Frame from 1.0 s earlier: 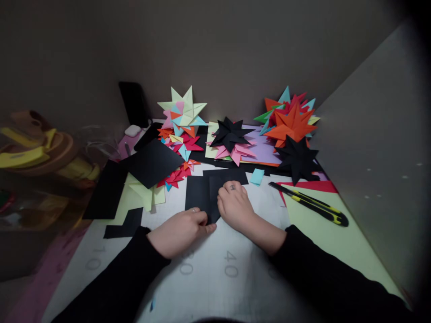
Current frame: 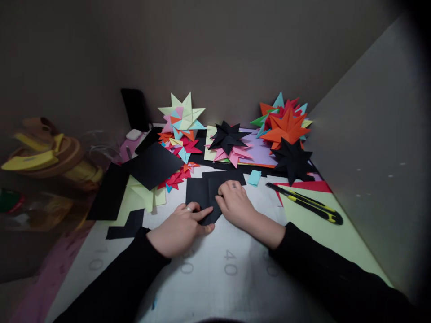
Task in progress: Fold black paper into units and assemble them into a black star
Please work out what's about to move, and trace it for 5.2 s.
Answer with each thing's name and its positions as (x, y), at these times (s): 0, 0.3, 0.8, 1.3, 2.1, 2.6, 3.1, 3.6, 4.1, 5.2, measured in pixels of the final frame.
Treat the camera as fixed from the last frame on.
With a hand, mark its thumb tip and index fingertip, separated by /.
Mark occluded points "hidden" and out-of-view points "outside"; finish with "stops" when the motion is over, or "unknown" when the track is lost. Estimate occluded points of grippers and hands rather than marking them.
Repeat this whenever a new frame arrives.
left hand: (201, 229)/(214, 228) (200, 229)/(214, 229) (199, 224)/(215, 225) (178, 201)/(192, 197) (196, 220)/(199, 223) (205, 204)/(199, 209) (205, 202)/(199, 207) (203, 202)/(198, 206) (202, 203)/(197, 204) (204, 203)/(196, 200)
right hand: (221, 196)/(219, 196) (222, 232)/(213, 223) (256, 270)/(236, 258) unknown

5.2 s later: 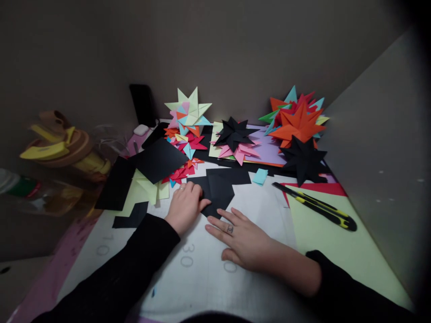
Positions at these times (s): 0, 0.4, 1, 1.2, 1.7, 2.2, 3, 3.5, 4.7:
left hand: (206, 199)/(198, 196) (199, 200)/(196, 193) (202, 208)/(204, 201) (201, 209)/(203, 202) (188, 195)/(195, 194) (208, 212)/(212, 208) (210, 216)/(213, 211) (214, 216)/(218, 207) (216, 213)/(218, 208)
right hand: (220, 256)/(206, 227) (220, 262)/(205, 228) (221, 261)/(206, 229) (223, 256)/(209, 231) (225, 252)/(210, 231) (227, 236)/(216, 224) (217, 198)/(218, 198) (217, 195)/(218, 197) (241, 213)/(227, 205)

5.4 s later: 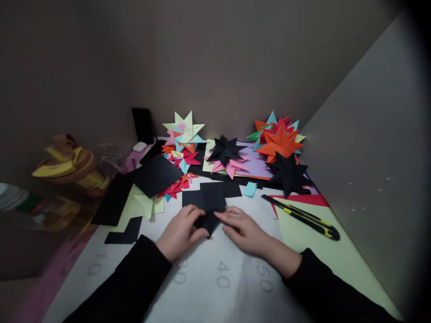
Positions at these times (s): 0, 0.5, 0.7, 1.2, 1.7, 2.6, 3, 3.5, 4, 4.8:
black origami paper sheet: (207, 206) (198, 194) (206, 207) (223, 228) (228, 241) (219, 233) (217, 233) (222, 244) (219, 233) (234, 237)
left hand: (208, 232)/(206, 216) (184, 206)/(186, 198) (189, 202)/(192, 198) (208, 227)/(211, 218) (200, 213)/(203, 212) (207, 228)/(210, 223) (204, 223)/(208, 225) (212, 231)/(213, 234) (202, 216)/(195, 228) (213, 234)/(213, 245)
right hand: (227, 225)/(214, 211) (234, 226)/(227, 223) (238, 216)/(239, 221) (230, 225)/(223, 215) (232, 234)/(223, 229) (230, 232)/(228, 236) (229, 234)/(228, 240) (228, 234)/(229, 243) (236, 217)/(233, 215) (233, 214)/(238, 224)

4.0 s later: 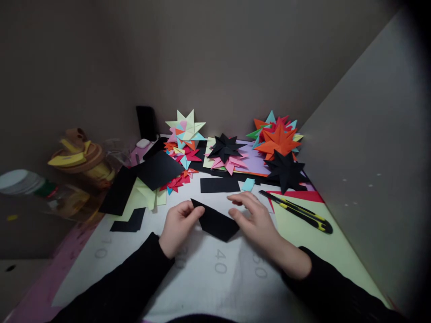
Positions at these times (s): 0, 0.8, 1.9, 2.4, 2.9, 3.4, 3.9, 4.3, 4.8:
black origami paper sheet: (217, 223) (231, 226) (236, 255) (219, 195) (213, 194) (215, 203) stops
left hand: (202, 207)/(195, 218) (212, 224)/(212, 234) (211, 230)/(216, 222) (202, 206)/(190, 210) (207, 214)/(200, 204) (196, 218)/(207, 201) (207, 224)/(208, 225) (205, 218)/(205, 223) (205, 217)/(206, 222)
right hand: (233, 208)/(231, 207) (230, 206)/(235, 214) (223, 231)/(230, 238) (230, 210)/(220, 211) (225, 216)/(223, 200) (226, 215)/(211, 208) (220, 227)/(213, 221) (226, 213)/(228, 221) (226, 210)/(229, 216)

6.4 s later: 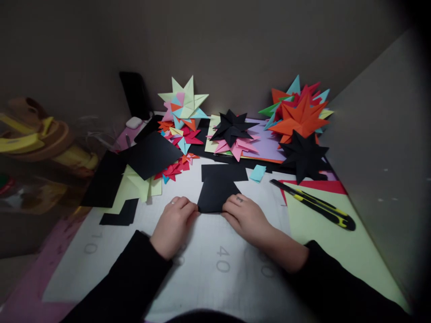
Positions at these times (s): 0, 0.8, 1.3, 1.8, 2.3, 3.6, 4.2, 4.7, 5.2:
left hand: (197, 210)/(197, 215) (190, 212)/(193, 210) (205, 219)/(210, 216) (204, 209)/(203, 215) (203, 206)/(199, 211) (201, 207)/(196, 209) (187, 211)/(187, 215) (221, 244)/(215, 213) (211, 202)/(211, 196)
right hand: (223, 211)/(225, 215) (226, 215)/(223, 216) (223, 218)/(220, 219) (228, 203)/(232, 211) (230, 198)/(235, 205) (219, 224)/(211, 211) (219, 225)/(210, 212) (232, 232)/(226, 209) (227, 230)/(227, 201)

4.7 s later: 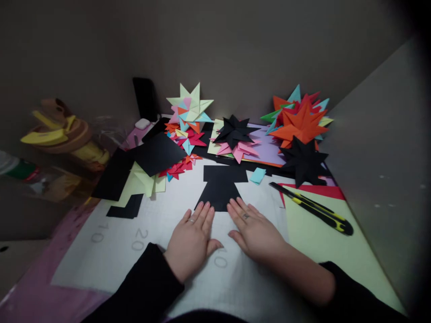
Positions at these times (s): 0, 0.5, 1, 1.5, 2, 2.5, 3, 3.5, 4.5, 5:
black origami paper sheet: (220, 196) (222, 194) (215, 187) (237, 184) (229, 190) (217, 193) (213, 198) (219, 186) (212, 186) (210, 191)
left hand: (219, 240)/(215, 211) (212, 200)/(212, 194) (214, 193)/(210, 189) (234, 216)/(230, 197) (227, 196)/(219, 204) (208, 179)/(208, 184) (205, 179)/(202, 174) (230, 205)/(218, 207) (226, 218)/(233, 196) (214, 197)/(208, 177)
right hand: (230, 230)/(225, 208) (226, 227)/(226, 200) (228, 213)/(236, 186) (237, 200)/(243, 212) (232, 211)/(226, 220) (220, 224)/(226, 234) (222, 226)/(230, 237) (222, 216)/(228, 225) (233, 203)/(232, 198) (232, 205)/(222, 199)

